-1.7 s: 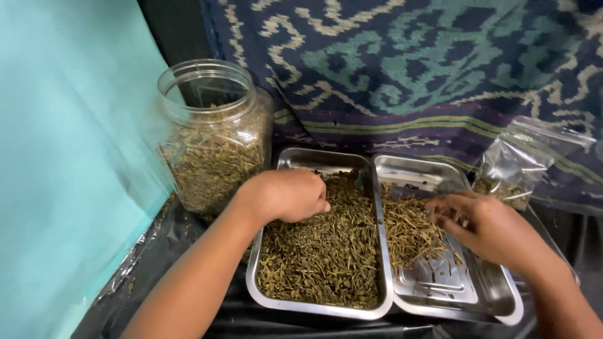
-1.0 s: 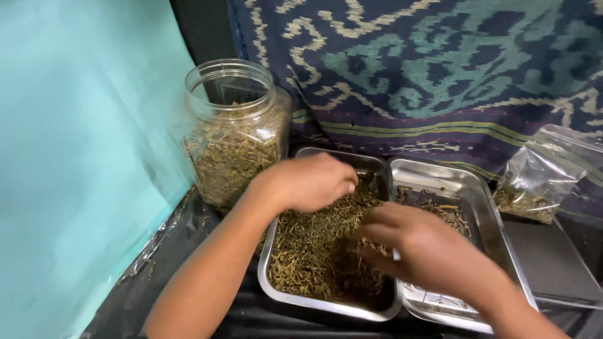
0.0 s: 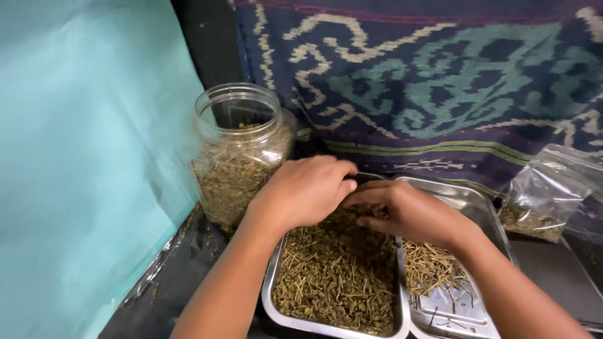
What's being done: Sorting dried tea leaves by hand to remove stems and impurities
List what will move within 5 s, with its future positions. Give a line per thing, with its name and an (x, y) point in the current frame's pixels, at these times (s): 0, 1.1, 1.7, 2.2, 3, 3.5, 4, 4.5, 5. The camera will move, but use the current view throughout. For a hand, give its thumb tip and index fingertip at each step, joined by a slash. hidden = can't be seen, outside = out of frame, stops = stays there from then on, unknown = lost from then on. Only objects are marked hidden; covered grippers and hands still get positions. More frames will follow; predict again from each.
thin dried tea stem: hidden hidden hidden (379, 223) (404, 214) (419, 230) (435, 232) hidden hidden
left hand: (348, 184)/(344, 176) (340, 225)/(333, 210) (352, 225)/(338, 215) (372, 233)/(364, 235) (399, 209)/(386, 225) (411, 233)/(397, 235) (393, 230)/(385, 229) (368, 238)/(368, 216) (363, 234)/(348, 221)
right hand: (364, 227)/(352, 208) (346, 277)/(336, 257) (375, 255)/(370, 245) (390, 236)/(382, 231) (406, 227)/(416, 232) (428, 240)/(435, 239) (442, 238)/(449, 239) (443, 242)/(445, 217) (424, 264)/(407, 238)

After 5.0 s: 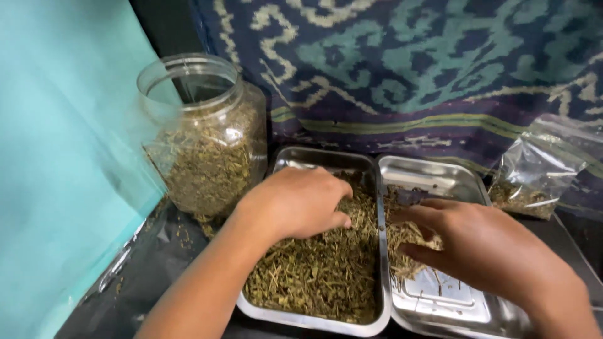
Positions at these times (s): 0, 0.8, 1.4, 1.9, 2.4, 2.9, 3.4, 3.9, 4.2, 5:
left hand: (346, 224)/(330, 209) (346, 221)/(342, 195) (340, 216)/(338, 187) (341, 215)/(338, 194) (337, 208)/(340, 188) (332, 208)/(334, 189) (326, 196)/(328, 188) (327, 190)/(325, 183) (318, 180)/(317, 174) (319, 186)/(322, 180)
right hand: (414, 252)/(396, 225) (375, 224)/(374, 215) (366, 234)/(369, 225) (391, 220)/(391, 211) (390, 260)/(379, 238) (399, 257)/(395, 246) (380, 223)/(370, 195) (353, 213)/(341, 199) (336, 238)/(330, 220) (299, 256)/(303, 248)

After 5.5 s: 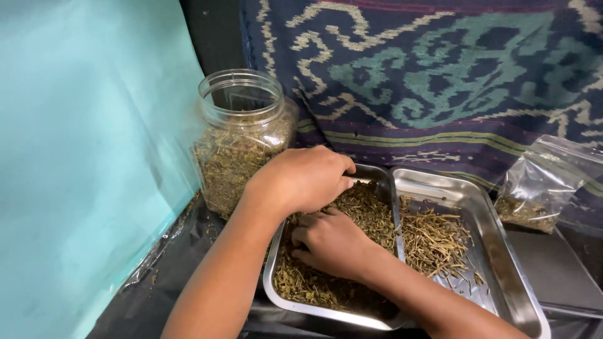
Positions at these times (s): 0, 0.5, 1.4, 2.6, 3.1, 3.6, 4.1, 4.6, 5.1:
thin dried tea stem: hidden hidden (401, 209) (414, 198) (416, 191) (416, 189) (421, 186) (424, 201) (438, 211)
left hand: (344, 178)/(346, 175) (356, 190)/(356, 184) (392, 220)/(379, 215) (408, 193)/(392, 203) (402, 184)/(391, 199) (403, 182)/(397, 194) (409, 184)/(406, 194) (417, 191)/(412, 197) (431, 202)/(417, 212)
right hand: (301, 253)/(303, 242) (367, 233)/(362, 228) (412, 220)/(405, 212) (422, 204)/(426, 201) (421, 200)/(434, 206) (424, 192)/(435, 199) (429, 188)/(438, 196) (435, 219)/(435, 214) (450, 222)/(442, 223)

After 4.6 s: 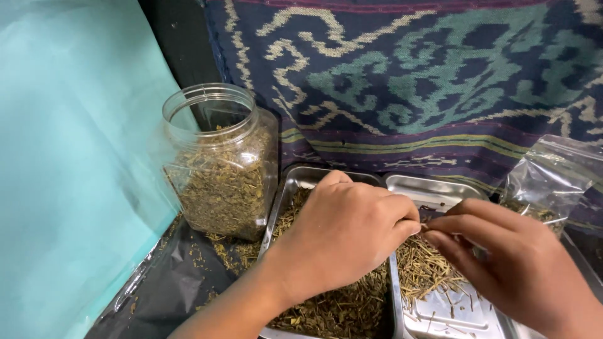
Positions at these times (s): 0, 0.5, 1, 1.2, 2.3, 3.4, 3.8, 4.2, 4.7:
thin dried tea stem: (423, 227) (439, 241) (437, 237) (432, 234) hidden hidden hidden hidden hidden
left hand: (414, 221)/(409, 226) (429, 238)/(414, 246) (430, 232)/(413, 246) (423, 230)/(407, 246) (394, 218)/(377, 218) (350, 221)/(346, 207) (334, 214)/(332, 210) (310, 217)/(313, 221) (316, 225)/(315, 234)
right hand: (438, 245)/(437, 239) (455, 251)/(445, 251) (445, 243)/(451, 234) (439, 241)/(452, 239) (434, 248)/(417, 226) (418, 249)/(400, 224) (377, 242)/(369, 226) (412, 248)/(395, 224) (434, 252)/(422, 222)

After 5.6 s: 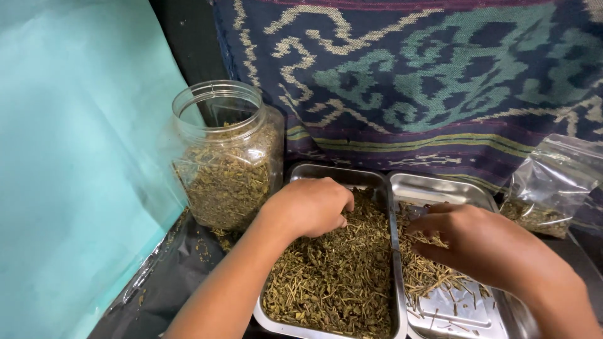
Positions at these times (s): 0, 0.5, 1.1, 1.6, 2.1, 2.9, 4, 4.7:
left hand: (340, 225)/(345, 212) (344, 222)/(342, 204) (342, 219)/(337, 233) (386, 220)/(384, 218) (350, 225)/(340, 237) (350, 216)/(335, 235) (338, 220)/(322, 224) (341, 213)/(349, 189)
right hand: (419, 252)/(408, 238) (401, 252)/(402, 254) (422, 242)/(430, 247) (410, 230)/(410, 233) (422, 246)/(414, 220) (438, 240)/(435, 241) (418, 242)/(410, 233) (338, 289)/(325, 261)

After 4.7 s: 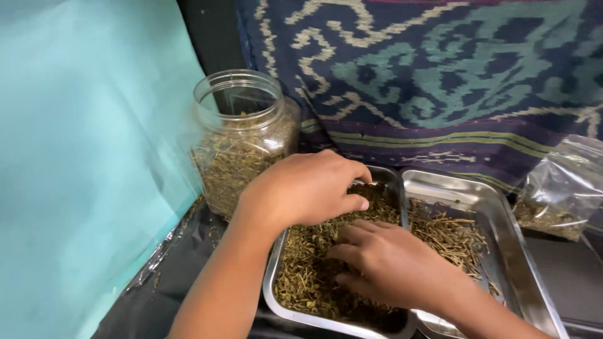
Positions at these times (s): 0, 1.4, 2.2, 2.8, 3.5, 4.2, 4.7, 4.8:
left hand: (353, 204)/(361, 182) (349, 200)/(351, 194) (359, 207)/(361, 187) stops
right hand: (346, 280)/(333, 252) (360, 251)/(360, 233) (458, 234)/(453, 220) (414, 250)/(418, 250) (407, 249)/(394, 240) (357, 261)/(349, 237) (365, 267)/(356, 246) (354, 272)/(346, 247)

